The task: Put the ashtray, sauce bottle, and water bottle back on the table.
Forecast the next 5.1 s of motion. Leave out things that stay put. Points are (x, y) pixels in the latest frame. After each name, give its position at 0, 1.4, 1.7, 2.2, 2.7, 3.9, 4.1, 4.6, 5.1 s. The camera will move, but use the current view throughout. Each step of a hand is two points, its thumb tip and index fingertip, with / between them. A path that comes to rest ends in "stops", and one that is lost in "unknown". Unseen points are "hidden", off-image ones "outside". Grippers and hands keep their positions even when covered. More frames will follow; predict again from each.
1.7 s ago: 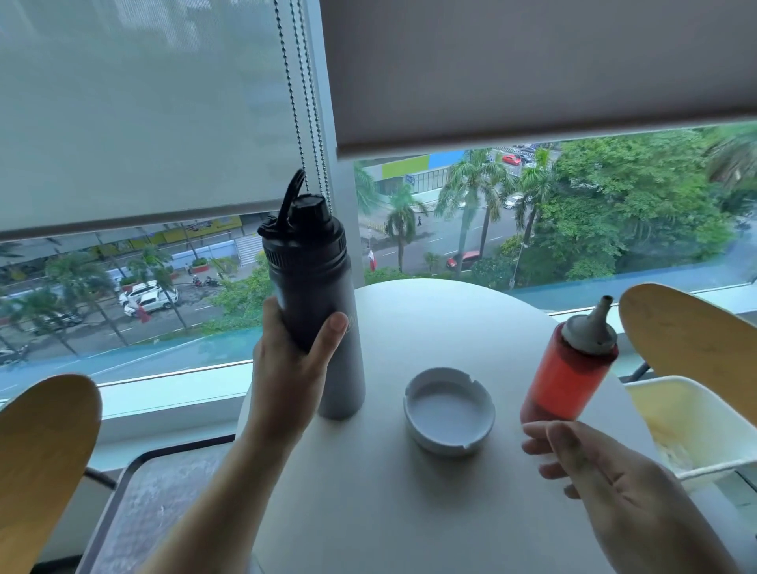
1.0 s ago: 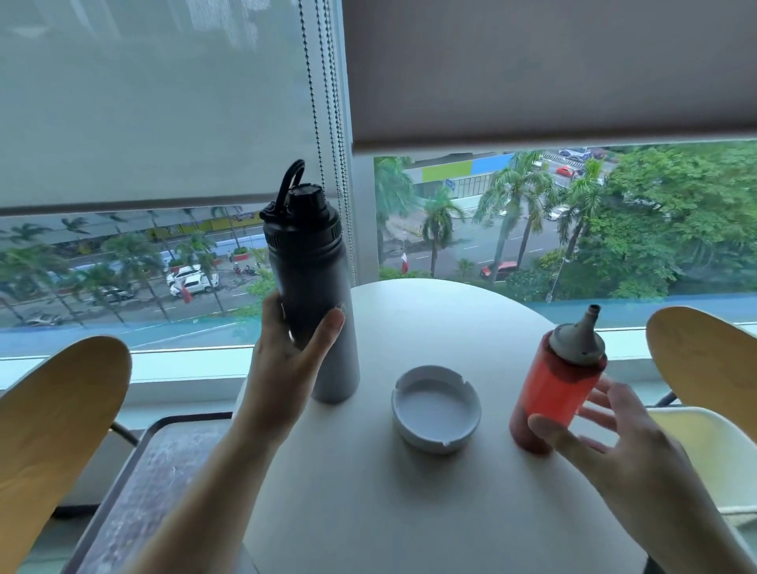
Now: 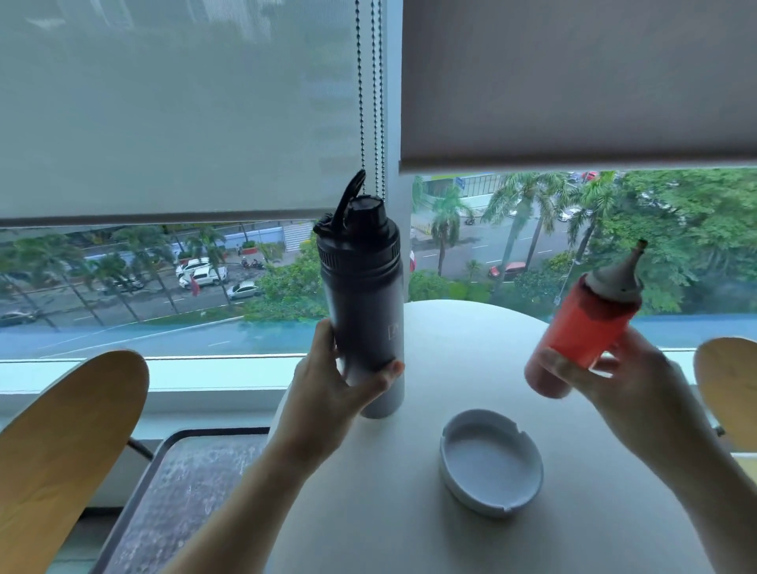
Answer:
black water bottle: (367, 310) (382, 253) stops
red sauce squeeze bottle: (583, 329) (434, 283) stops
white round ashtray: (491, 462) (491, 462) (491, 462) (491, 462) (491, 462) (507, 358) (508, 332) (498, 318) (496, 318)
left hand: (397, 367)/(360, 336) (403, 294)/(374, 273) (406, 295)/(373, 275) (392, 345)/(384, 337) (443, 432)/(442, 421) (474, 340)/(479, 337) (476, 317)/(481, 317) (471, 317)/(473, 306) (472, 318)/(463, 301)
right hand: (546, 362)/(568, 342) (415, 306)/(432, 287) (419, 315)/(440, 290) (508, 367)/(508, 373) (520, 439)/(515, 445) (552, 341)/(545, 359) (549, 319)/(549, 340) (534, 309)/(534, 323) (531, 309)/(531, 322)

